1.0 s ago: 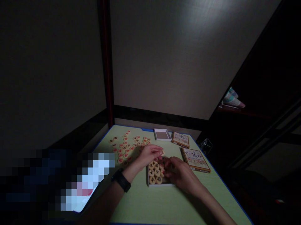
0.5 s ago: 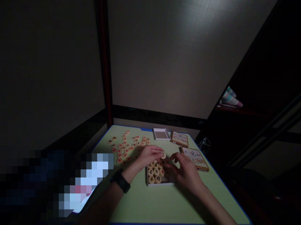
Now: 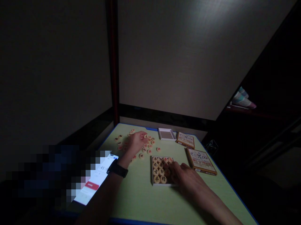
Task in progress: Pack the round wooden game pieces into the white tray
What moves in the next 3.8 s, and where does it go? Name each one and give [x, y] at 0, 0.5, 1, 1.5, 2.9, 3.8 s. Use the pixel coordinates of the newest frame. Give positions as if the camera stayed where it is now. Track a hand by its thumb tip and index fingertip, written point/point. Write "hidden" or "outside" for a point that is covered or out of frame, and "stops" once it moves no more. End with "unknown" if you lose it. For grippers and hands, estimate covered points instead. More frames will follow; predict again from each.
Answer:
round wooden game piece: hidden hidden hidden [144, 140] [174, 159] [173, 169]
left hand: [147, 139]/[148, 135] [140, 150]/[141, 146] [139, 145]/[140, 143] [132, 141]/[132, 142] [152, 144]/[153, 143] [161, 152]/[160, 151]
right hand: [179, 178]/[173, 171] [156, 150]/[153, 145] [149, 144]/[147, 146] [148, 145]/[146, 147] [175, 163]/[171, 162] [179, 174]/[175, 178]

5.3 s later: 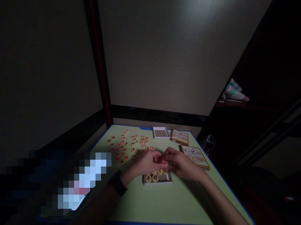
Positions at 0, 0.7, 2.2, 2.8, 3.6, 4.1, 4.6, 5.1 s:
round wooden game piece: [163, 161] hidden hidden hidden [166, 170] stops
left hand: [166, 166]/[160, 165] [161, 174]/[158, 166] [166, 175]/[160, 167] [169, 177]/[162, 166] [161, 160]/[156, 163] [167, 171]/[164, 171] [167, 169]/[163, 170] [149, 146]/[150, 146]
right hand: [167, 167]/[162, 165] [170, 173]/[163, 169] [169, 173]/[167, 170] [171, 172]/[170, 168] [168, 154]/[170, 152] [151, 140]/[147, 142] [143, 138]/[142, 139] [153, 136]/[149, 135]

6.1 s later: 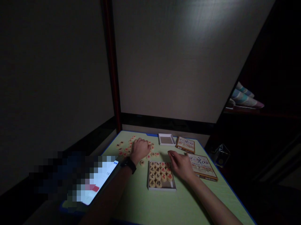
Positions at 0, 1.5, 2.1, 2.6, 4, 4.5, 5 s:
round wooden game piece: hidden [167, 161] [168, 175] [172, 183] [168, 183] [169, 184] [171, 184]
left hand: [149, 145]/[147, 147] [167, 165]/[167, 162] [170, 183]/[171, 176] [173, 193]/[173, 183] [167, 183]/[168, 177] stops
right hand: [170, 155]/[168, 154] [167, 162]/[167, 158] [175, 154]/[172, 151] [174, 153]/[172, 151] [170, 154]/[173, 157] stops

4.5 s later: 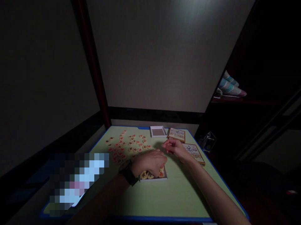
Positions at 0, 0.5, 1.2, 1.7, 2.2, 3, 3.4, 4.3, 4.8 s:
left hand: [158, 174]/[160, 169] [158, 174]/[160, 169] [141, 144]/[143, 144] [139, 146]/[141, 145] [140, 146]/[141, 146] [147, 153]/[147, 153] stops
right hand: [161, 146]/[164, 148] [161, 146]/[164, 148] [159, 148]/[162, 150] [158, 147]/[162, 150] [157, 148]/[160, 146] [131, 134]/[127, 136] [126, 134]/[122, 135] [130, 138]/[126, 139] [129, 137]/[124, 139]

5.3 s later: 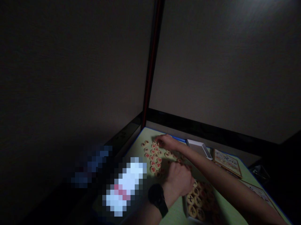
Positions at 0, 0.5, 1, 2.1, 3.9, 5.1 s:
round wooden game piece: [158, 143] [166, 146] [208, 170] [208, 177] hidden hidden
left hand: [192, 177]/[186, 174] [193, 178]/[187, 175] [186, 170]/[185, 164] [182, 164]/[181, 166] outside/[223, 221] [200, 184]/[202, 188]
right hand: [161, 145]/[155, 143] [168, 149]/[163, 146] [208, 173]/[204, 168] [212, 181]/[204, 175] [163, 160]/[158, 164] outside/[212, 218]

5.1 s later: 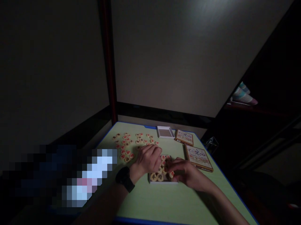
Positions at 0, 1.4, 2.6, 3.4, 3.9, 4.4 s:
left hand: [158, 155]/[160, 157] [159, 156]/[161, 158] [156, 153]/[158, 156] [130, 156]/[129, 156] [133, 153]/[133, 153] [126, 150]/[125, 151]
right hand: [170, 181]/[167, 176] [172, 191]/[167, 182] [174, 187]/[170, 176] [181, 152]/[182, 163] stops

